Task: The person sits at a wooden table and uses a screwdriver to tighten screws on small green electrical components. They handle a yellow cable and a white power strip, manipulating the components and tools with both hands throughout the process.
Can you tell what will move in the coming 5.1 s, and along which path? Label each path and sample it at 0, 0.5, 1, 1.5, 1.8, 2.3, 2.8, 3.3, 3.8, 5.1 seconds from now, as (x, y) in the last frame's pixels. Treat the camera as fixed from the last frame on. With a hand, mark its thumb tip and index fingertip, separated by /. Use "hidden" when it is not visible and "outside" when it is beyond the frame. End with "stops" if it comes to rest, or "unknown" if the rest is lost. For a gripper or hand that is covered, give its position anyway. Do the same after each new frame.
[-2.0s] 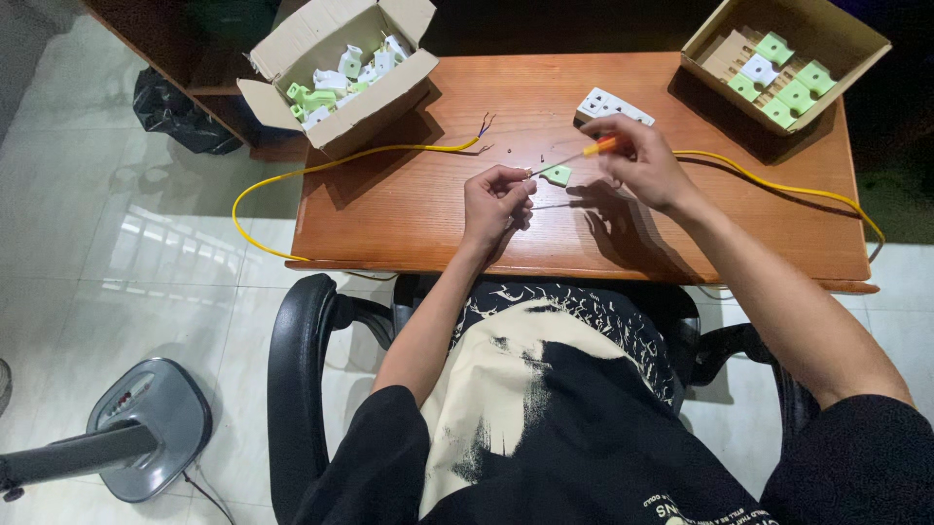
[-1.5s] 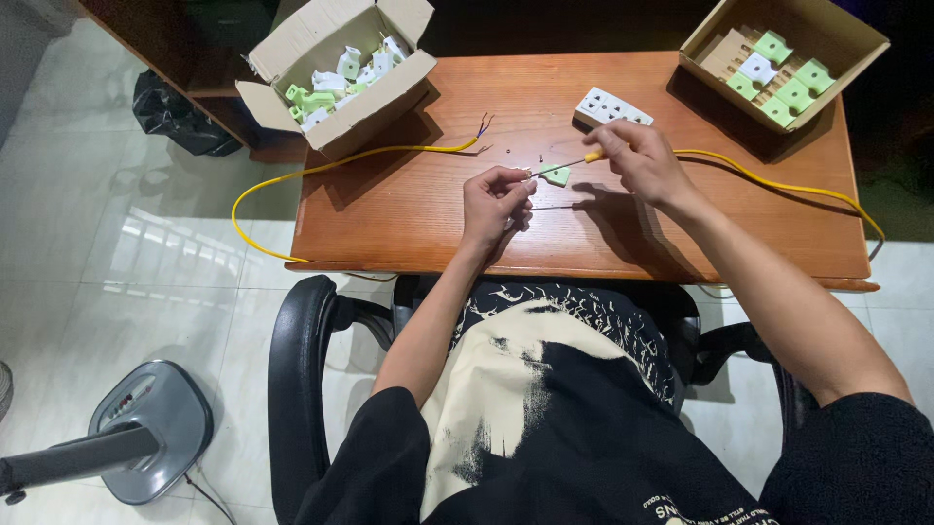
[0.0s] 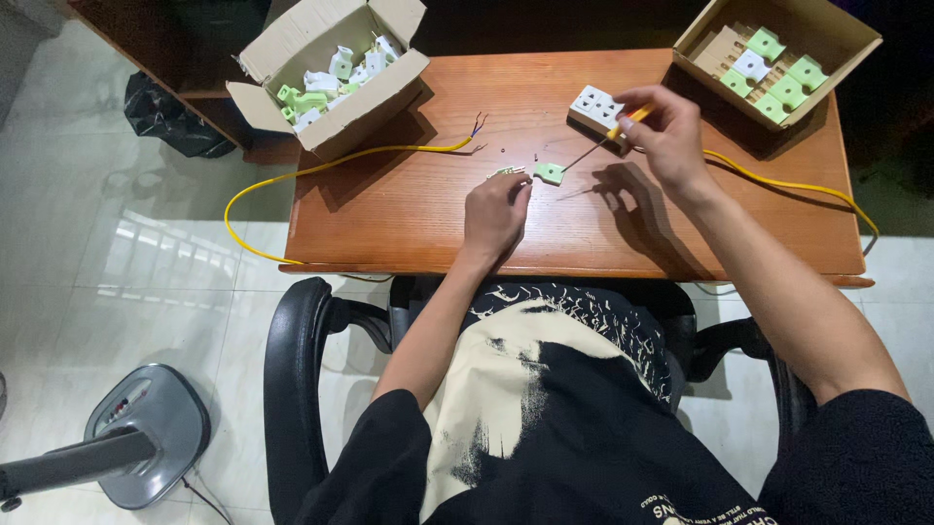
yellow and red screwdriver: (607, 137) (610, 135) (605, 141) (596, 135) (587, 141) (583, 144) (582, 142) (578, 144) (576, 145) (582, 153)
small metal plug pin: hidden (515, 164) (524, 163) (532, 162) (538, 170) (531, 174) stops
left hand: (529, 188)/(531, 180) (497, 169)/(499, 152) (513, 166)/(513, 164) (531, 161)/(531, 157) (544, 173)/(539, 171) (538, 176)/(530, 165) (536, 173)/(525, 147) (538, 176)/(528, 157) (537, 177)/(528, 159) (541, 185)/(532, 166)
right hand: (619, 119)/(614, 103) (617, 120)/(615, 102) (612, 127)/(612, 101) (606, 126)/(608, 97) (600, 130)/(599, 108) (592, 133)/(593, 114) (596, 128)/(599, 115) (592, 131)/(595, 117) (590, 132)/(593, 118) (589, 139)/(581, 111)

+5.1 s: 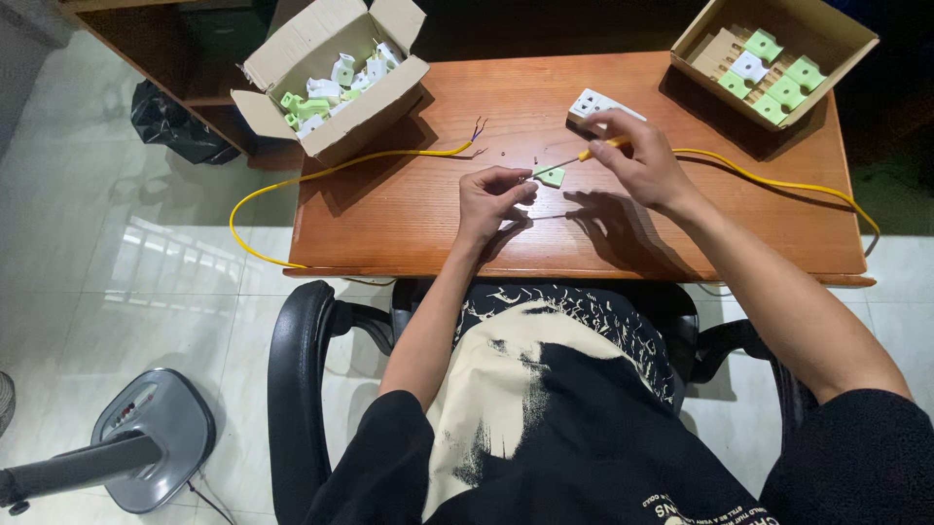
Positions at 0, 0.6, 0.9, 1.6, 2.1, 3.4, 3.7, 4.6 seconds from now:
small metal plug pin: (527, 176) (529, 178) (528, 177) (528, 178) (520, 172) (548, 185) stops
left hand: (539, 188)/(530, 169) (539, 186)/(530, 170) (536, 188)/(531, 173) (536, 188)/(531, 174) (529, 179)/(520, 164) (548, 193)/(545, 176) (471, 154)/(466, 137) (505, 172)/(505, 168)
right hand: (587, 142)/(578, 115) (590, 136)/(576, 123) (590, 133)/(577, 135) (590, 139)/(576, 128) (594, 171)/(591, 164) (555, 187)/(550, 188) (561, 179)/(560, 181) (561, 180)/(558, 182)

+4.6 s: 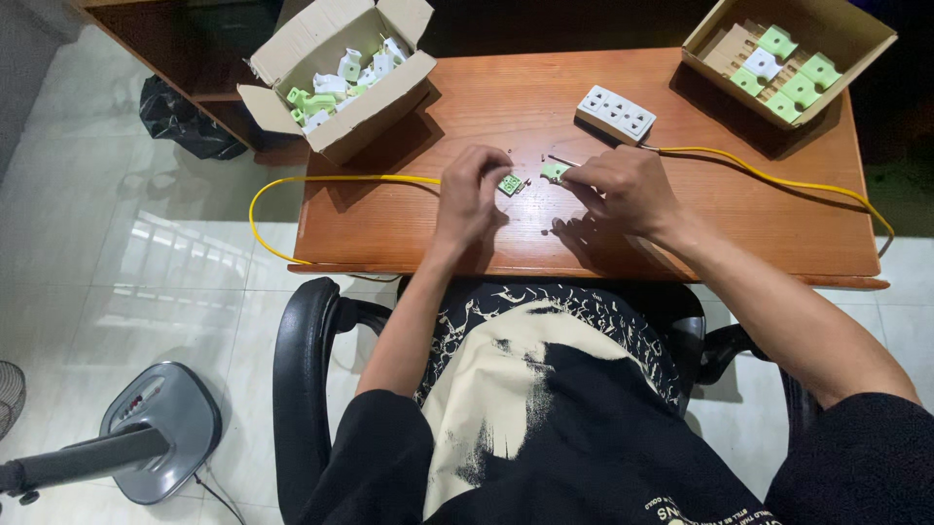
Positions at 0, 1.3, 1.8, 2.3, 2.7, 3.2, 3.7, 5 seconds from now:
small metal plug pin: (558, 181) (553, 188) (554, 188) (550, 194) (549, 211) (545, 211) stops
left hand: (512, 169)/(512, 166) (553, 194)/(548, 186) (556, 199)/(554, 188) (553, 200)/(548, 190) (549, 213)/(544, 204) (542, 216)/(543, 208) (535, 217)/(535, 205) (532, 207)/(530, 205)
right hand: (568, 178)/(565, 180) (566, 187)/(566, 188) (561, 190)/(559, 192) (562, 199)/(559, 196) (559, 212)/(558, 206) (555, 208)/(559, 209) stops

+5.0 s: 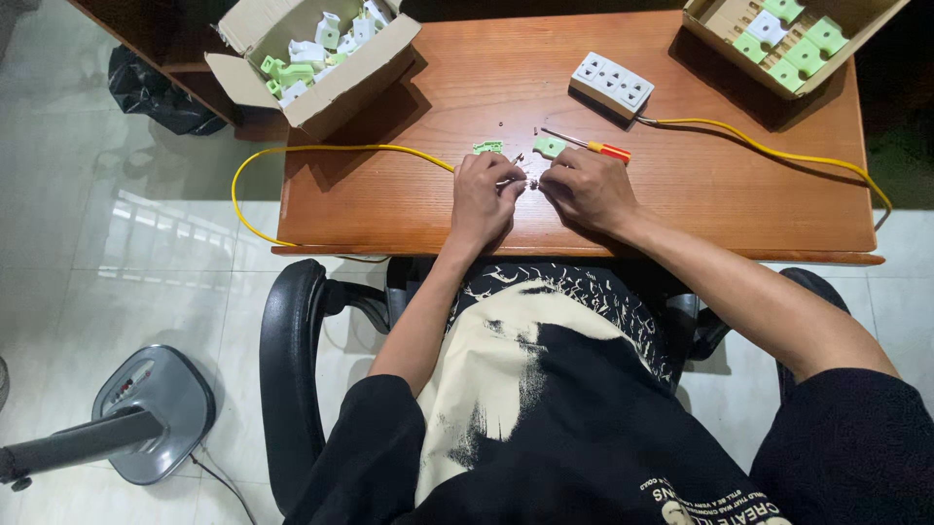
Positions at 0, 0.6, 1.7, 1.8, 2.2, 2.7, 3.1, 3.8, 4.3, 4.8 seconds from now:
yellow and red screwdriver: (587, 144) (587, 144) (587, 144) (587, 144) (587, 144) (587, 144) (576, 142) (548, 155) (525, 169) (521, 158)
right hand: (549, 181)/(547, 182) (549, 179)/(547, 182) (543, 180)/(539, 176) (543, 180)/(539, 177) (542, 182)/(543, 179) (546, 185)/(544, 175) (575, 146)/(576, 124) (573, 150)/(565, 145) (543, 164)/(551, 154) (531, 165)/(546, 139)

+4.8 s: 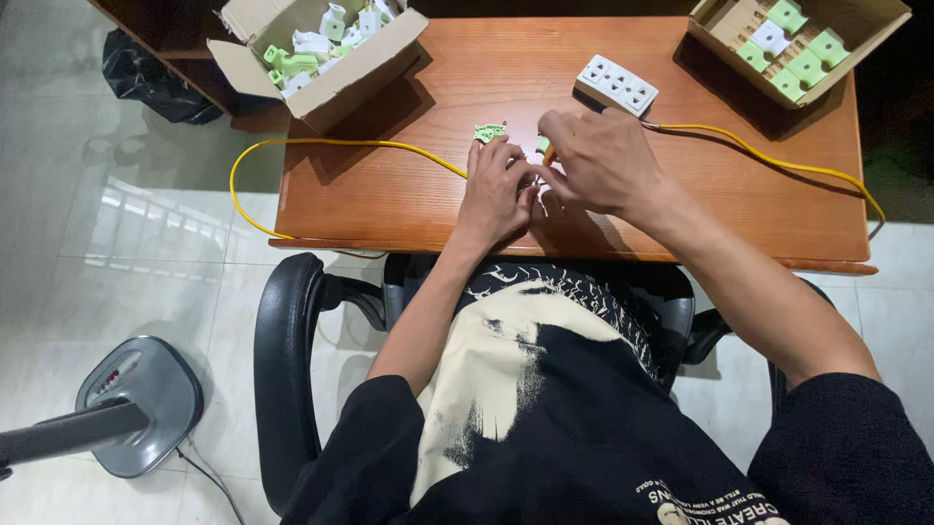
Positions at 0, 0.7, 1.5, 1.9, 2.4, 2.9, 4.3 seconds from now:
right hand: (535, 165)/(551, 139) (545, 167)/(560, 144) (544, 167)/(569, 150) (536, 167)/(552, 146) (548, 167)/(570, 155) (544, 171)/(561, 153) (530, 176)/(551, 161)

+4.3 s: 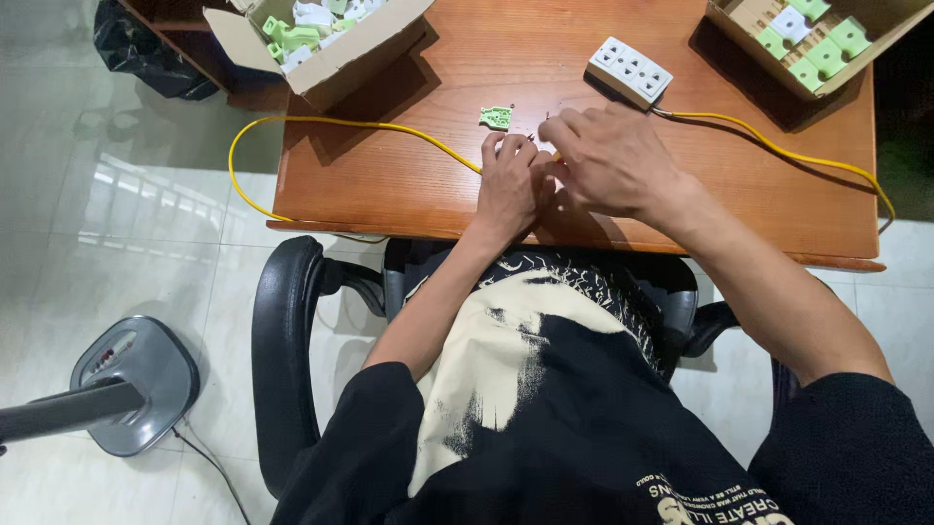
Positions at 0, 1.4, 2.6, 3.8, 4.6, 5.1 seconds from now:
yellow and red screwdriver: (558, 156) (564, 156) (586, 143) (626, 130) stops
left hand: (550, 178)/(545, 166) (550, 169)/(543, 167) (553, 166)/(541, 163) (532, 171)/(525, 145) (534, 164)/(514, 149) (536, 164)/(516, 150)
right hand: (537, 163)/(560, 147) (548, 162)/(569, 144) (550, 163)/(581, 133) (571, 171)/(563, 168) (562, 181)/(566, 185) (561, 185)/(567, 187)

